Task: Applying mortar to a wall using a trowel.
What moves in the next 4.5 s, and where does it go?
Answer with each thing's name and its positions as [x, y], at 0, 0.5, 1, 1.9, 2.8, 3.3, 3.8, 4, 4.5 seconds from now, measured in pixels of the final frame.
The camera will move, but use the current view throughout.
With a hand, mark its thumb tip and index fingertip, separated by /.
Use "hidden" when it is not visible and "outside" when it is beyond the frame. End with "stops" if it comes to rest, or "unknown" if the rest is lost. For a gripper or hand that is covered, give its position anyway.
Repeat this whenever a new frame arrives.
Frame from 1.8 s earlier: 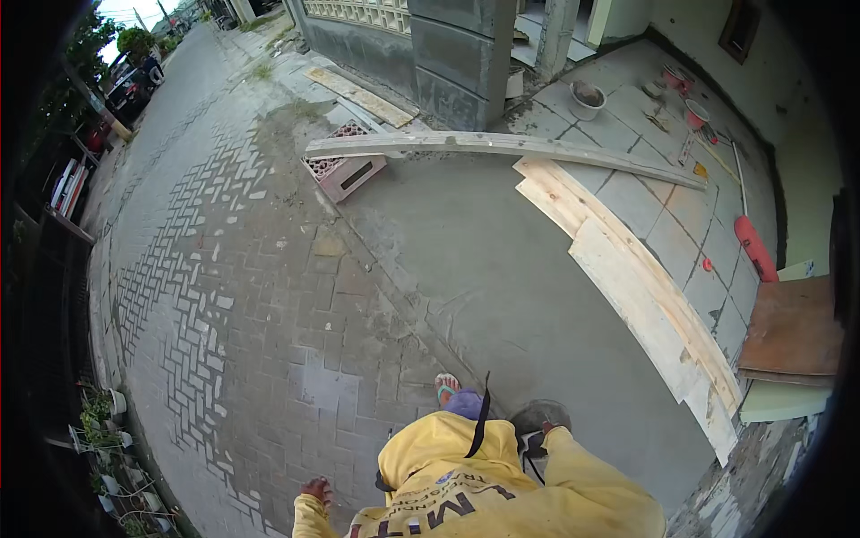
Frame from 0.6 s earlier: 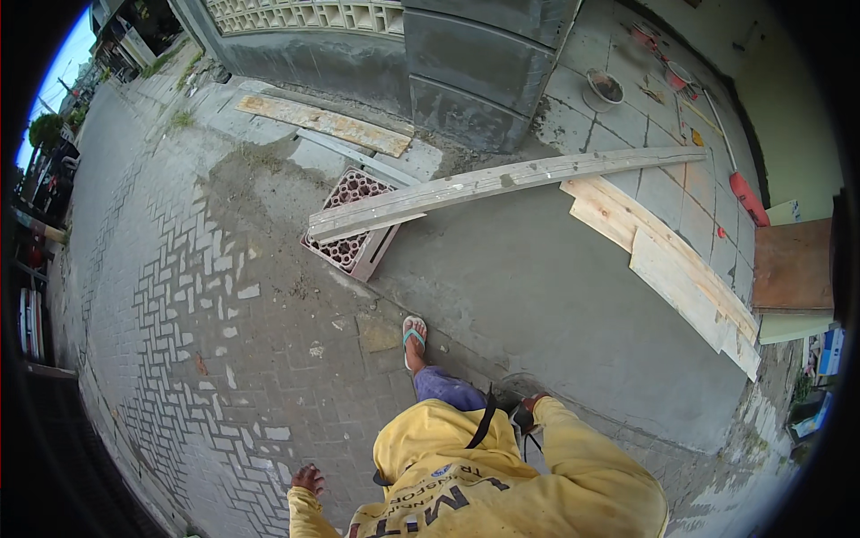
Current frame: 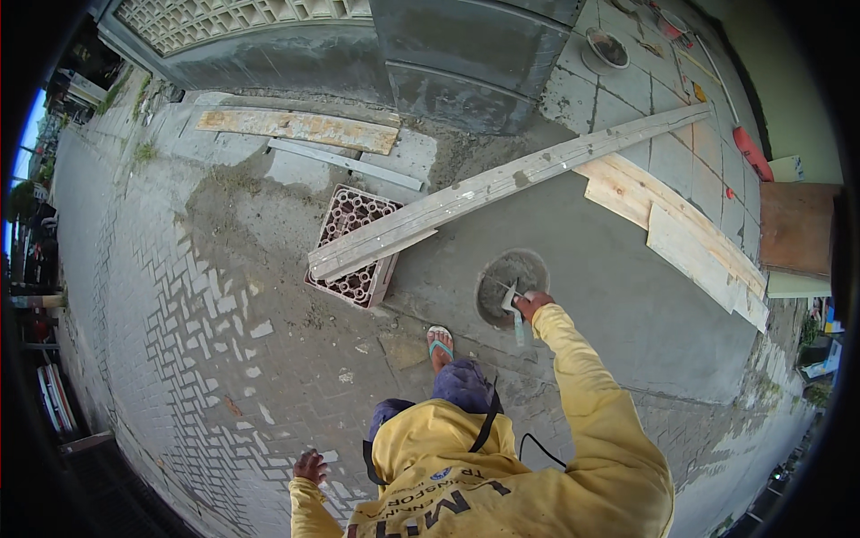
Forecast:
round bucket of mortar: [512, 288] [473, 190] stops
metal trowel with light blue handle: [513, 308] [466, 215] [469, 208] [482, 212] [462, 206] [462, 206] [463, 200] [459, 203] [468, 195]
left hand: [313, 453]/[315, 452] [295, 452]/[298, 452] [260, 441]/[264, 437] [166, 292]/[170, 294] outside outside unknown
right hand: [514, 298]/[524, 302] [477, 182]/[487, 188] [484, 185]/[493, 187] [463, 223]/[472, 225] [423, 219]/[438, 225] [442, 242]/[453, 255] [449, 233]/[454, 248] [441, 229]/[445, 247] [458, 230]/[450, 236]

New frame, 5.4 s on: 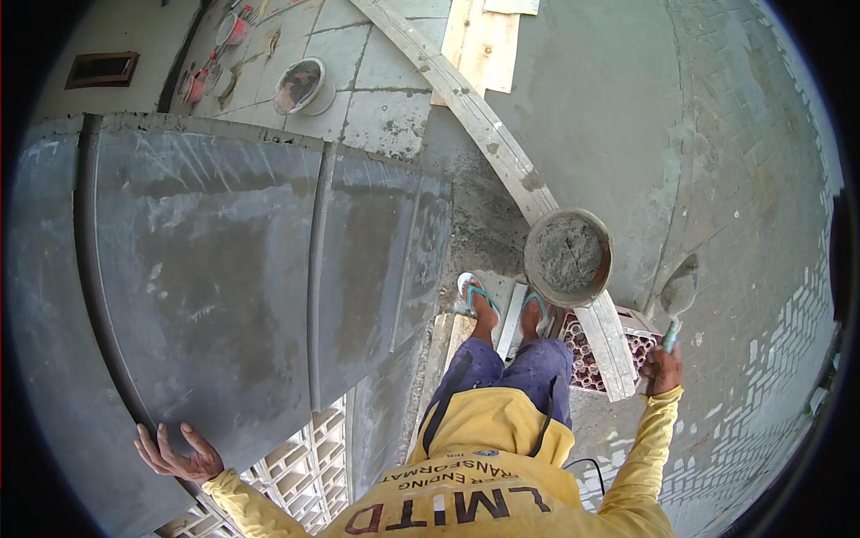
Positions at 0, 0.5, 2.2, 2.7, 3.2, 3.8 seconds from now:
metal trowel with light blue handle: [676, 307] [658, 293] [430, 236] [436, 188] [429, 210] [428, 205]
left hand: [175, 425]/[155, 425] [164, 400]/[138, 396] unknown
right hand: [661, 349]/[658, 345] [642, 323]/[638, 326] [425, 263]/[437, 250] [428, 213]/[441, 205] [418, 239]/[433, 225] [444, 217]/[433, 218]

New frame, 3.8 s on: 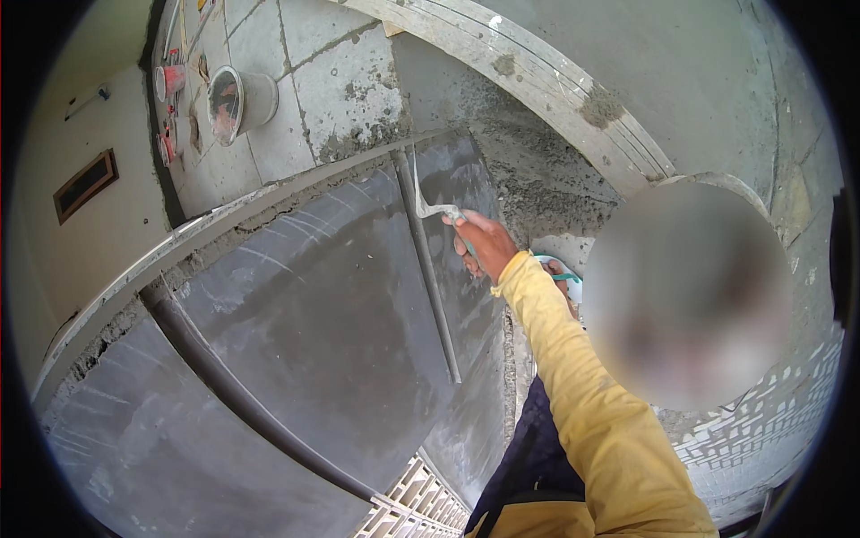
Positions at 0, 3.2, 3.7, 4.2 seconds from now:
metal trowel with light blue handle: [427, 206] [702, 283] [654, 256] [666, 287]
right hand: [458, 219]/[445, 220] [698, 341]/[718, 322] [660, 296]/[678, 270] [646, 327]/[660, 308]

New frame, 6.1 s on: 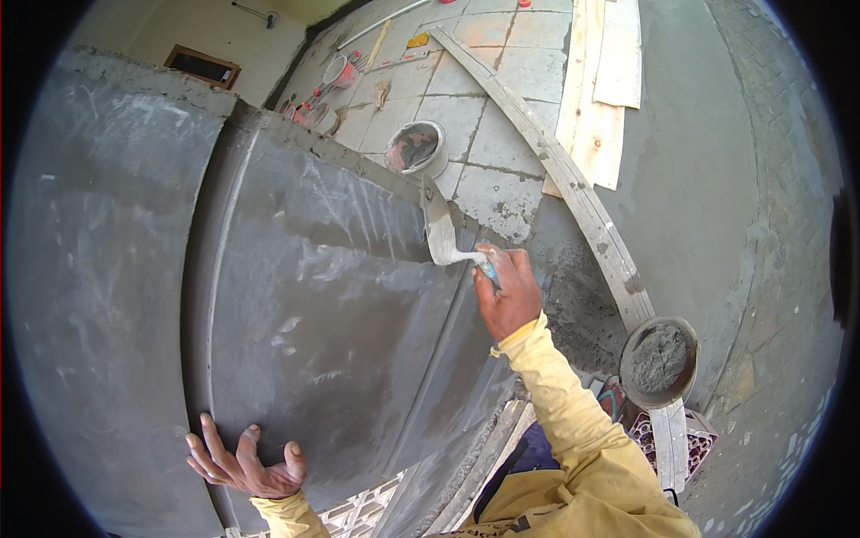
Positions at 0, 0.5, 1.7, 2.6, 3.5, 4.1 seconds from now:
metal trowel with light blue handle: [445, 245] [457, 249] [389, 263] [368, 247] [383, 264] [345, 199]
left hand: [289, 440]/[248, 433] [292, 439]/[257, 433] [299, 481]/[284, 475] unknown
right hand: [480, 274]/[484, 249] [480, 284]/[486, 262] [424, 298]/[429, 266] [408, 287]/[412, 250] [389, 301]/[394, 301] [387, 247]/[394, 200]

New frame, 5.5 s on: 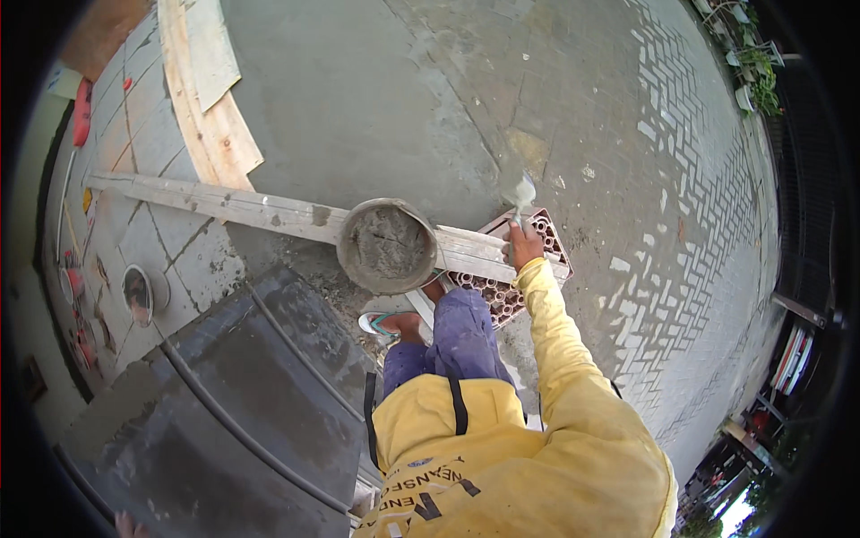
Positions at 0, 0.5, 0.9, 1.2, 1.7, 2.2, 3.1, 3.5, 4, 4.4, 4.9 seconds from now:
metal trowel with light blue handle: [521, 199] [485, 249] [501, 256] [505, 273] [488, 233] [523, 218] [519, 254] [509, 222] [527, 248] [436, 248] [393, 264]
right hand: [515, 223]/[511, 226] [474, 264]/[476, 272] [476, 291]/[480, 294] [500, 296]/[509, 292] [507, 234]/[504, 230] [530, 243]/[534, 243] [497, 282]/[505, 285] [505, 247]/[503, 258] [525, 259]/[529, 269] [464, 275]/[464, 265] [404, 276]/[413, 269]

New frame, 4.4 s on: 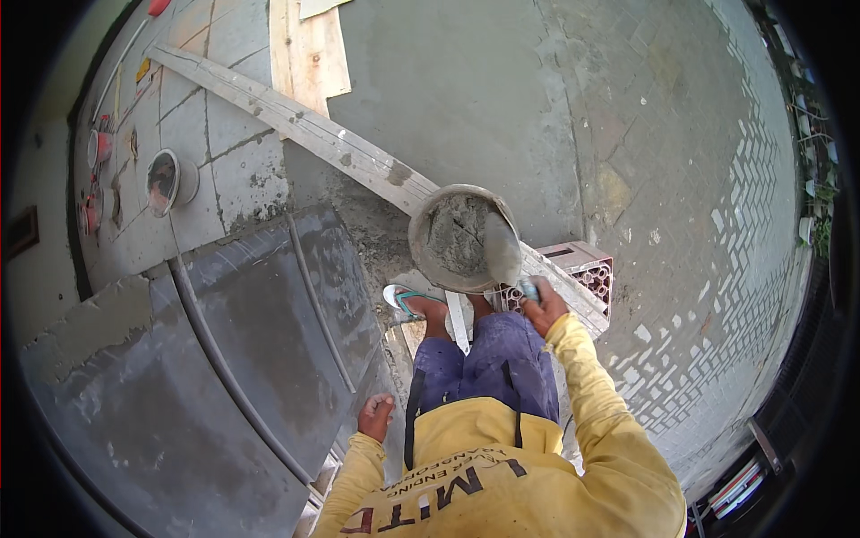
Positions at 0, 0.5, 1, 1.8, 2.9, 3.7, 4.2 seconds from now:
metal trowel with light blue handle: [505, 258] [448, 255] [424, 266] [215, 310] [183, 339] [198, 296] [191, 301]
left hand: [388, 398]/[389, 396] [386, 415]/[387, 413] [363, 429]/[358, 423] unknown
right hand: [524, 297]/[526, 286] [456, 272]/[466, 267] [449, 290]/[447, 282] [246, 327]/[245, 302] [222, 351]/[218, 330] [223, 322]/[229, 306] [218, 326]/[225, 308]

